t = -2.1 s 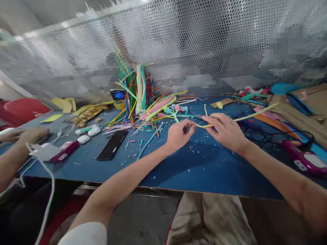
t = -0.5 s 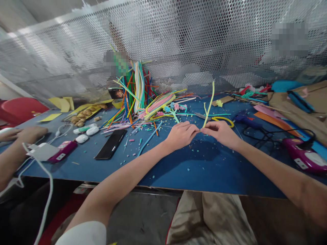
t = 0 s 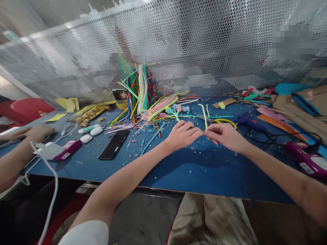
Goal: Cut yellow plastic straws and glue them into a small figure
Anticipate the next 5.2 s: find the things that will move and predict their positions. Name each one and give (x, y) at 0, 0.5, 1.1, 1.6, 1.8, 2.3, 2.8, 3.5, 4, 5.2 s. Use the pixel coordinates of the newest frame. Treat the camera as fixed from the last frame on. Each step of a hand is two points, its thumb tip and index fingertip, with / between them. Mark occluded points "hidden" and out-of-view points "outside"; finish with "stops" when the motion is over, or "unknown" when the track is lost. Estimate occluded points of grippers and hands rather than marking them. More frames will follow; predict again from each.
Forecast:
long pale yellow pipe-cleaner straw: (205, 116) (194, 105) (200, 101) (201, 113) (198, 115) (185, 104) (184, 102) (190, 93) (206, 102) (198, 118)

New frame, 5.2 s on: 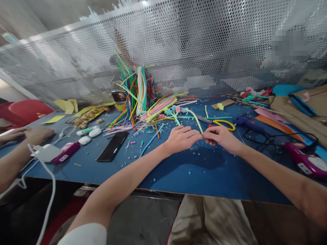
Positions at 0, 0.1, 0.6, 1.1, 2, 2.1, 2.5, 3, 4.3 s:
long pale yellow pipe-cleaner straw: (197, 119) (196, 116) (204, 103) (207, 87) (229, 98) (228, 92) (205, 101) (209, 111) (237, 102)
left hand: (198, 140)/(200, 138) (197, 139)/(200, 139) (197, 136)/(200, 136) (203, 140)/(203, 137) (201, 135)/(200, 144) (200, 135)/(199, 144) (201, 139)/(198, 147) (201, 145)/(197, 150) (202, 137)/(200, 145)
right hand: (203, 136)/(204, 140) (204, 136)/(205, 140) (203, 137)/(204, 138) (206, 131)/(207, 131) (202, 136)/(202, 139) (202, 135)/(202, 138) (203, 139)/(204, 142) (205, 144)/(207, 146) (203, 138)/(204, 140)

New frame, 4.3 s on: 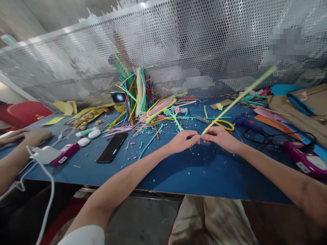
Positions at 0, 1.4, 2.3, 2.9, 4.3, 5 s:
long pale yellow pipe-cleaner straw: (235, 102) (259, 117) (259, 106) (238, 176) (218, 123) (246, 121)
left hand: (201, 137)/(199, 145) (201, 132)/(201, 135) (201, 131)/(199, 139) (200, 132)/(195, 142) (200, 141)/(202, 142) (198, 137)/(198, 134)

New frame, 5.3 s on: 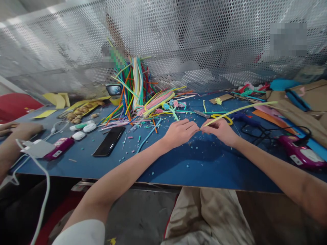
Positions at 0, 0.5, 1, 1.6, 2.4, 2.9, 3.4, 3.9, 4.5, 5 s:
long pale yellow pipe-cleaner straw: (236, 110) (225, 103) (237, 103) (228, 106) (239, 105) (237, 99) (235, 101) (240, 99) (221, 106) (246, 97)

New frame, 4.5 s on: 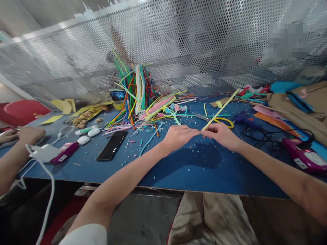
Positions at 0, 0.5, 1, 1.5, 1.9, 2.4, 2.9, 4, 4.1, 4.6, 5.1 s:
long pale yellow pipe-cleaner straw: (221, 110) (245, 101) (217, 115) (254, 116) (258, 127) (215, 111) (240, 102) (246, 113) (252, 111) (255, 122) (258, 138)
left hand: (195, 136)/(200, 134) (195, 133)/(195, 133) (193, 135)/(197, 136) (198, 133)/(197, 139) (197, 134)/(196, 137) (193, 136)/(192, 136) (195, 133)/(195, 132) (195, 133)/(195, 134) stops

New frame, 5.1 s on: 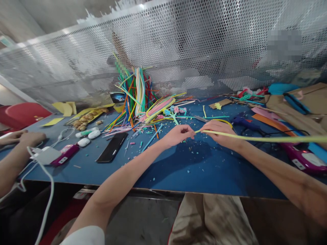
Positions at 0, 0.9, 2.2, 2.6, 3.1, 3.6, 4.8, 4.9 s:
long pale yellow pipe-cleaner straw: (255, 139) (244, 115) (246, 128) (229, 105) (238, 109) (238, 128) (243, 155) (246, 157)
right hand: (206, 133)/(200, 134) (203, 131)/(201, 133) (203, 136)/(201, 138) (203, 133)/(204, 135) (203, 134)/(201, 133) (202, 137)/(200, 138) (205, 138)/(199, 138) (206, 140)/(199, 138)

